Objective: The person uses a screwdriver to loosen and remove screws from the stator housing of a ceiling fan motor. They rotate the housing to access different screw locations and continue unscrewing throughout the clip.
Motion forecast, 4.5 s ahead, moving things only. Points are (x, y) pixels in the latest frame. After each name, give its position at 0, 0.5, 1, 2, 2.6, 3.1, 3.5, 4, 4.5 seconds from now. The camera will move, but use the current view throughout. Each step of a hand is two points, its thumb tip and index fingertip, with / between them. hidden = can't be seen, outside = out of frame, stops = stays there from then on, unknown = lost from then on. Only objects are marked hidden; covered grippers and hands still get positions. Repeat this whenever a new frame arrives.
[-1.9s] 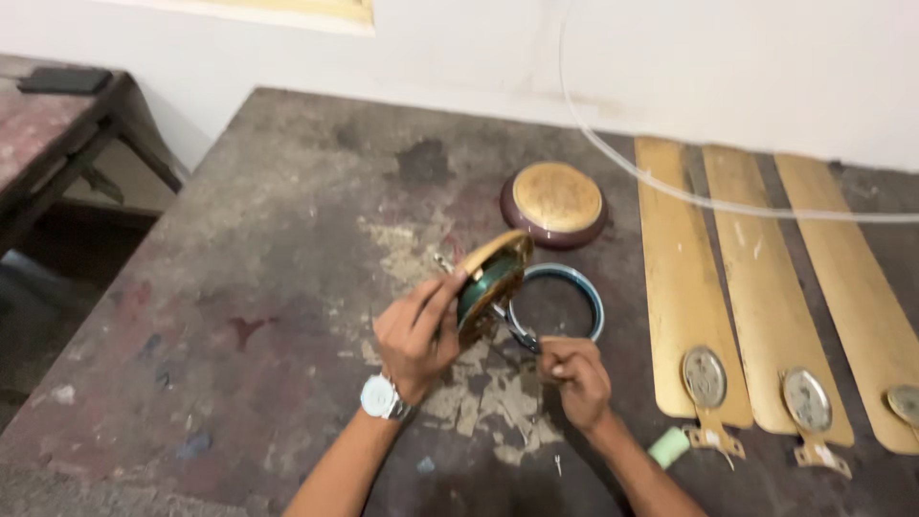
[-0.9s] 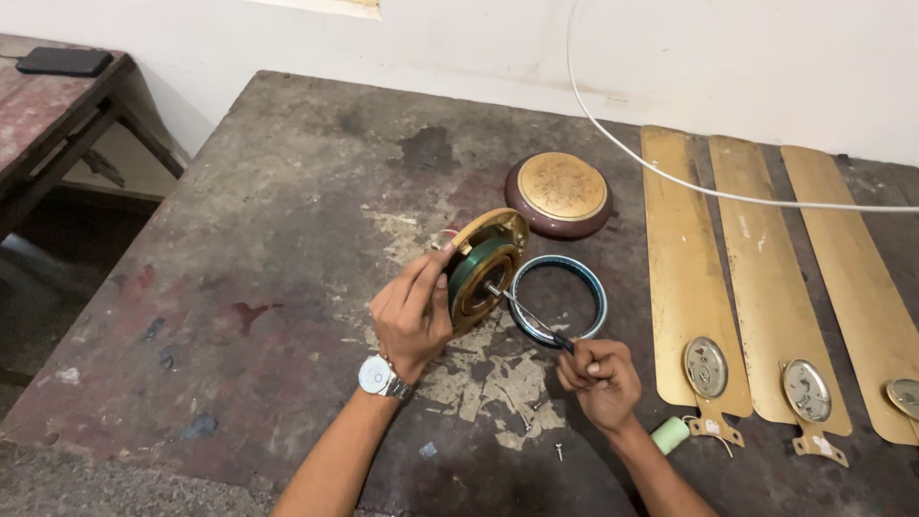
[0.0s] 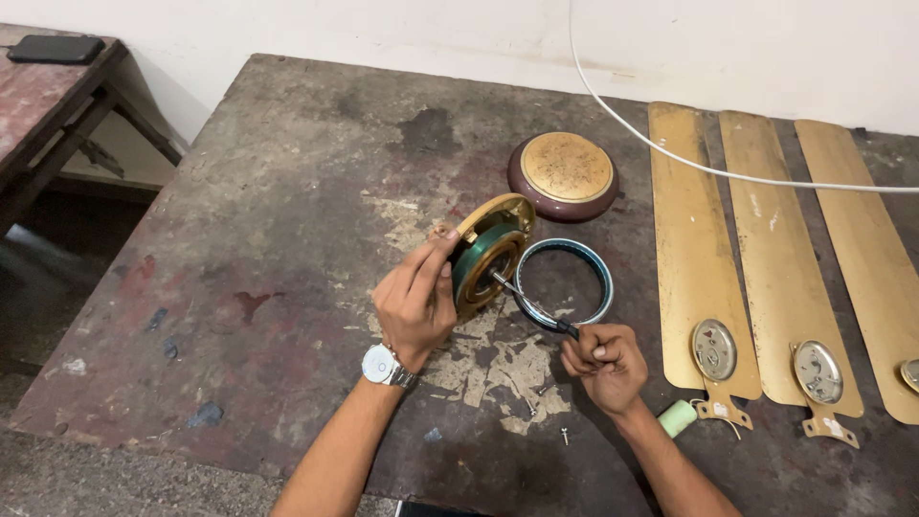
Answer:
round gold ceiling fan motor housing with stator: (488, 254) (486, 255) (488, 256) (484, 255) (488, 257) (493, 258) (466, 264) (492, 281) (508, 276)
black-handled screwdriver: (563, 327) (577, 327) (543, 289) (535, 289) (540, 290) (546, 291) (589, 261) (588, 263) (607, 253)
left hand: (446, 259)/(449, 239) (444, 259)/(447, 239) (446, 259)/(449, 239) (445, 257)/(449, 240) (446, 260)/(453, 239) (445, 263)/(452, 243) (408, 239)/(408, 220) (417, 242)/(420, 226) (440, 272)/(463, 259)
right hand: (603, 347)/(610, 363) (618, 348)/(623, 363) (589, 319)/(590, 331) (579, 317)/(582, 330) (583, 321)/(586, 333) (590, 322)/(577, 314) (600, 286)/(590, 296) (561, 281)/(581, 283) (583, 272)/(606, 276)

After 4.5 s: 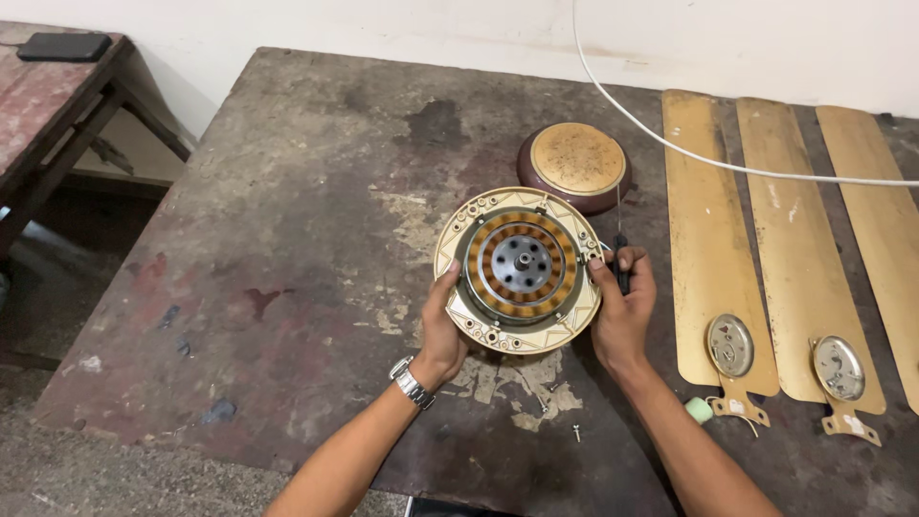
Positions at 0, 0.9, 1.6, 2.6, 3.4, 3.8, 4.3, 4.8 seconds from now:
black-handled screwdriver: (620, 244) (625, 261) (557, 237) (548, 240) (530, 252) (533, 252) (536, 239) (539, 255)
left hand: (450, 265)/(473, 252) (440, 268)/(475, 251) (439, 272)/(473, 256) (449, 276)/(481, 265) stops
right hand: (596, 264)/(620, 268) (607, 254)/(612, 239) (546, 241)/(549, 226) (529, 234)/(541, 223) (516, 253)/(532, 253) (517, 256)/(537, 259) (518, 245)/(525, 236) (527, 261)/(528, 251)

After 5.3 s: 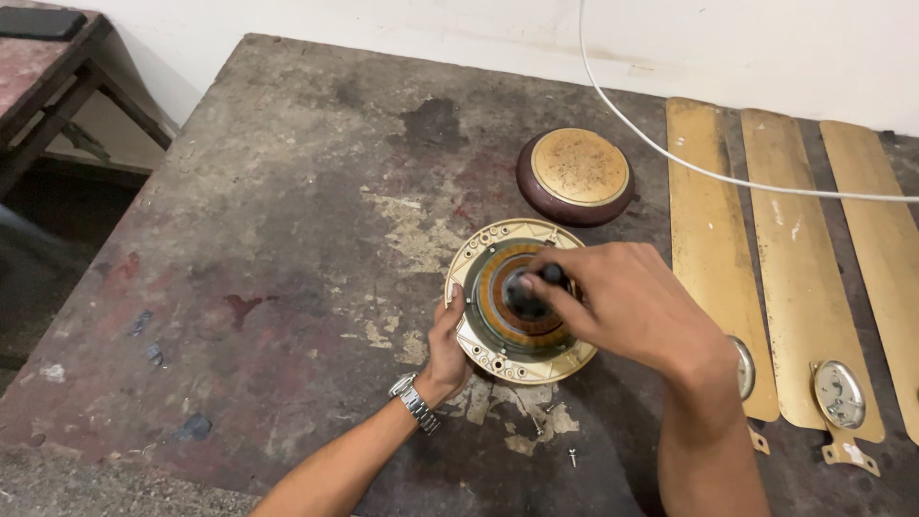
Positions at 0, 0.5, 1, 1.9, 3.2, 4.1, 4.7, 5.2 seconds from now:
black-handled screwdriver: (546, 279) (551, 269) (552, 275) (572, 288) (600, 256) (595, 261) (589, 264) (586, 269)
right hand: (532, 286)/(531, 268) (533, 281)/(534, 267) (533, 285)/(530, 268) (552, 288)/(550, 274) (577, 261)/(578, 244) (571, 269)/(572, 253) (569, 275)/(571, 257) (564, 281)/(565, 260)

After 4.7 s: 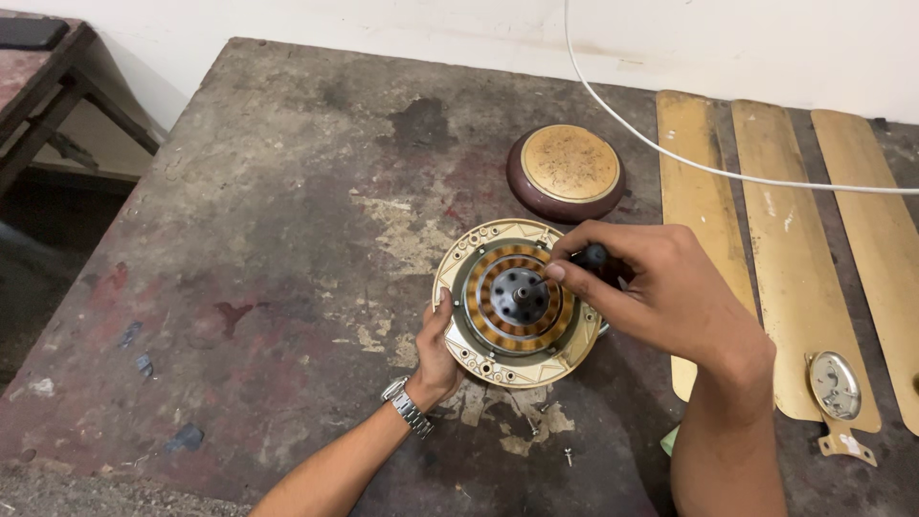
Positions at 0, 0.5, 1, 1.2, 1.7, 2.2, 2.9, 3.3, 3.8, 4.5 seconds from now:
black-handled screwdriver: (576, 264) (572, 269) (572, 269) (570, 268) (567, 268) (560, 266) (549, 262) (547, 259) (562, 261) (541, 253)
right hand: (555, 276)/(557, 257) (550, 282)/(551, 260) (546, 282)/(550, 261) (546, 282)/(549, 259) (546, 283)/(547, 258) (543, 286)/(542, 257) (561, 284)/(539, 231) (557, 286)/(538, 238) (544, 279)/(544, 250) (526, 273)/(529, 244)

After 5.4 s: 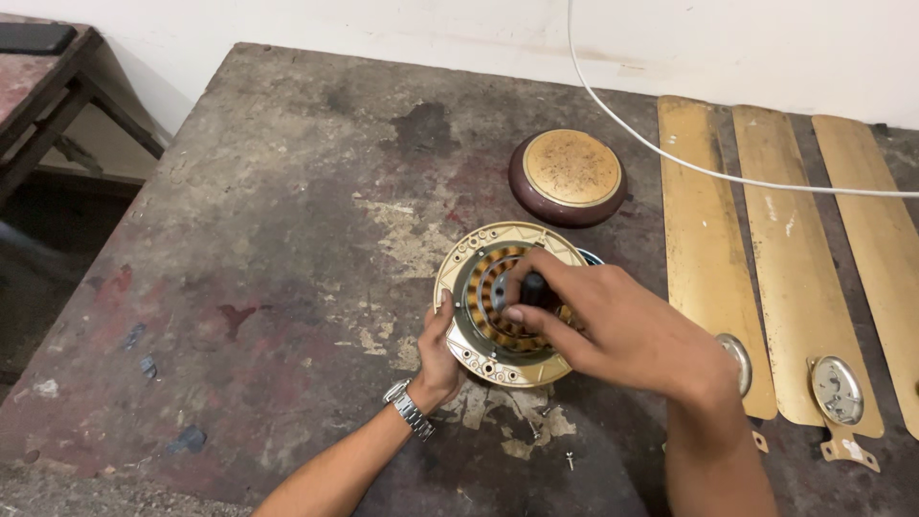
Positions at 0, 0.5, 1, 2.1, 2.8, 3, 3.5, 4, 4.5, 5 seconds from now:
black-handled screwdriver: (530, 290) (540, 262) (524, 282) (527, 279) (523, 291) (531, 282) (532, 277) (529, 283) (529, 289) (530, 293)
right hand: (524, 316)/(519, 285) (527, 280)/(527, 248) (521, 305)/(508, 274) (519, 295)/(510, 263) (521, 314)/(504, 286) (531, 298)/(509, 262) (525, 295)/(506, 264) (527, 302)/(503, 267) (525, 307)/(502, 276) (525, 313)/(503, 283)

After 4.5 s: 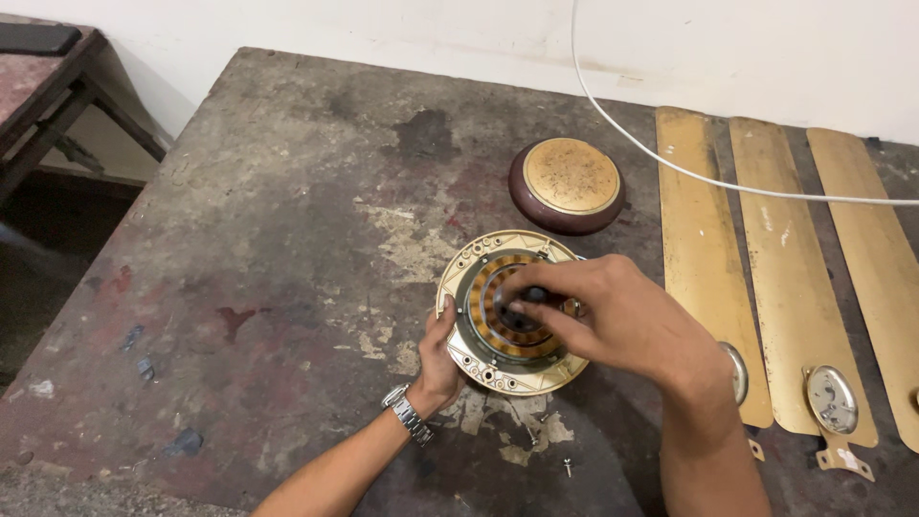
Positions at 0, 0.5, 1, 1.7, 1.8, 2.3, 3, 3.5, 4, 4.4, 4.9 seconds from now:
black-handled screwdriver: (530, 296) (531, 299) (537, 302) (540, 289) (539, 294) (526, 299) (527, 289) (530, 297) (554, 282) (543, 300) (551, 290)
right hand: (526, 314)/(503, 282) (525, 320)/(504, 289) (528, 318)/(512, 290) (537, 308)/(519, 273) (538, 314)/(520, 276) (520, 320)/(512, 292) (519, 311)/(513, 279) (527, 319)/(506, 279) (547, 302)/(533, 270) (540, 320)/(521, 289) (545, 313)/(524, 281)

